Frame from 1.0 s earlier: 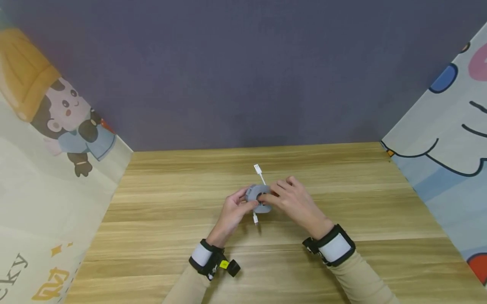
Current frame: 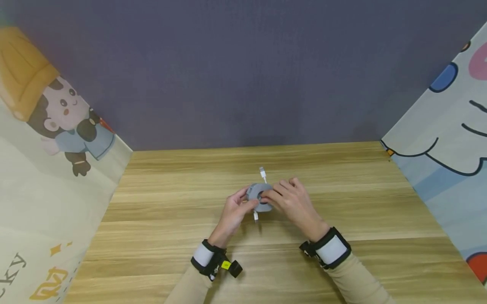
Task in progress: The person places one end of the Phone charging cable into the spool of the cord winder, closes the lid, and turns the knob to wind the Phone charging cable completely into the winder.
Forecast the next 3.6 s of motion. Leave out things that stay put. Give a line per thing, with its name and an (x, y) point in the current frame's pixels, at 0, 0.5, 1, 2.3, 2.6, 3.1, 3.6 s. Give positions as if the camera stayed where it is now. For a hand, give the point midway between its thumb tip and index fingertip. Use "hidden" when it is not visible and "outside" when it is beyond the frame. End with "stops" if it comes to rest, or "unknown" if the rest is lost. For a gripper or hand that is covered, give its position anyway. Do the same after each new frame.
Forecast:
gray round cord winder: (260, 198) (261, 197) (260, 195) (264, 187) (264, 189) (266, 188) (268, 184)
white phone charging cable: (263, 174) (263, 174) (264, 175) (267, 169) (267, 171) (256, 201) (259, 196)
left hand: (258, 193) (257, 193) (257, 192) (260, 184) stops
right hand: (265, 200) (264, 198) (264, 196) (268, 187) (267, 190) (269, 189) (271, 186)

